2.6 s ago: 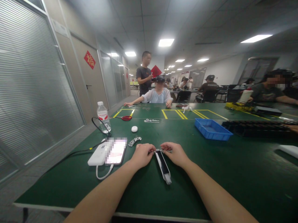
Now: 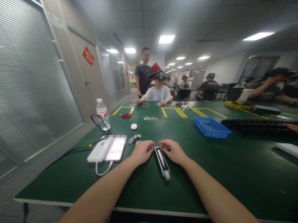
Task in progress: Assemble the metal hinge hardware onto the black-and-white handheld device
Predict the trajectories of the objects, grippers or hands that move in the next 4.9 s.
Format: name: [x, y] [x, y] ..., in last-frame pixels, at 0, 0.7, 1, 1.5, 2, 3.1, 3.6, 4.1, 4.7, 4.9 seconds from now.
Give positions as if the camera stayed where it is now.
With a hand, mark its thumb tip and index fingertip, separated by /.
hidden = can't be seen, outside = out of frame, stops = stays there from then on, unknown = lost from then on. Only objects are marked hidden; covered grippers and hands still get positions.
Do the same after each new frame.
left hand: [152, 150]/[156, 147] [153, 150]/[155, 147] [152, 150]/[155, 147] [153, 151]/[153, 148] [154, 149]/[154, 149] [141, 141]/[144, 137] [143, 146]/[147, 142] [138, 143]/[142, 138] stops

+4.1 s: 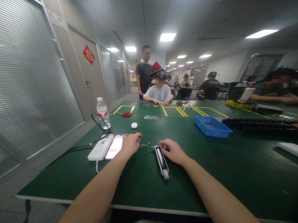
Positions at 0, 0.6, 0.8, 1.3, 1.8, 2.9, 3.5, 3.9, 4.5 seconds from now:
left hand: [139, 141]/[143, 137] [138, 145]/[143, 137] [139, 143]/[143, 137] [148, 144]/[153, 140] [149, 145]/[153, 141] [149, 148]/[154, 145] [149, 147]/[153, 145] [151, 149]/[154, 145] [149, 148]/[154, 145]

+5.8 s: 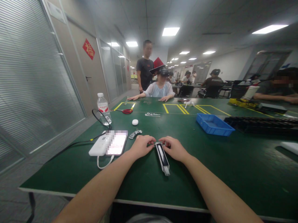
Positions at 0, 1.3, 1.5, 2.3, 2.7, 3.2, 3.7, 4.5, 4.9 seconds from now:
left hand: [153, 146]/[156, 144] [154, 148]/[156, 142] [151, 147]/[154, 138] [142, 140]/[147, 137] [142, 140]/[147, 136] [154, 140]/[155, 137] [160, 143]/[158, 138] [156, 140]/[156, 138] [152, 144]/[152, 143]

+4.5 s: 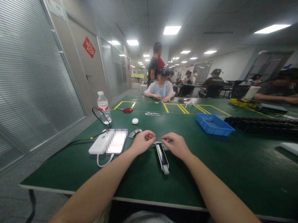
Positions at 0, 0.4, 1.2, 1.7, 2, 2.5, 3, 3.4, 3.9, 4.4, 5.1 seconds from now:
left hand: [156, 139]/[156, 137] [152, 143]/[152, 142] [153, 144]/[153, 145] [153, 145]/[153, 145] [153, 144]/[153, 145] [153, 145]/[153, 145] [153, 145]/[153, 145] [153, 145]/[153, 145] [153, 144]/[153, 145] [153, 144]/[153, 145] [152, 146]/[153, 143]

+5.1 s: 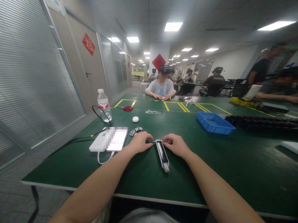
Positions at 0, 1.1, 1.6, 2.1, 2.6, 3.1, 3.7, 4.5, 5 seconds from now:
small metal nut: hidden hidden [144, 139] [151, 141] [152, 141] [153, 141] stops
left hand: [152, 144]/[153, 141] [144, 139]/[145, 137] [143, 139]/[142, 139] [151, 140]/[151, 141] [151, 142]/[153, 142] [152, 143]/[153, 142] [153, 143]/[154, 142] stops

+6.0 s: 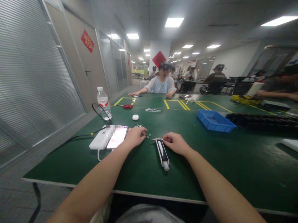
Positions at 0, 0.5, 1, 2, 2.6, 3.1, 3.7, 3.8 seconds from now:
left hand: [144, 136]/[147, 132] [145, 136]/[149, 134] [146, 135]/[149, 136] [158, 135]/[161, 133] stops
right hand: [165, 142]/[163, 141] [166, 141]/[162, 139] [165, 141]/[162, 138] [160, 139]/[160, 137] stops

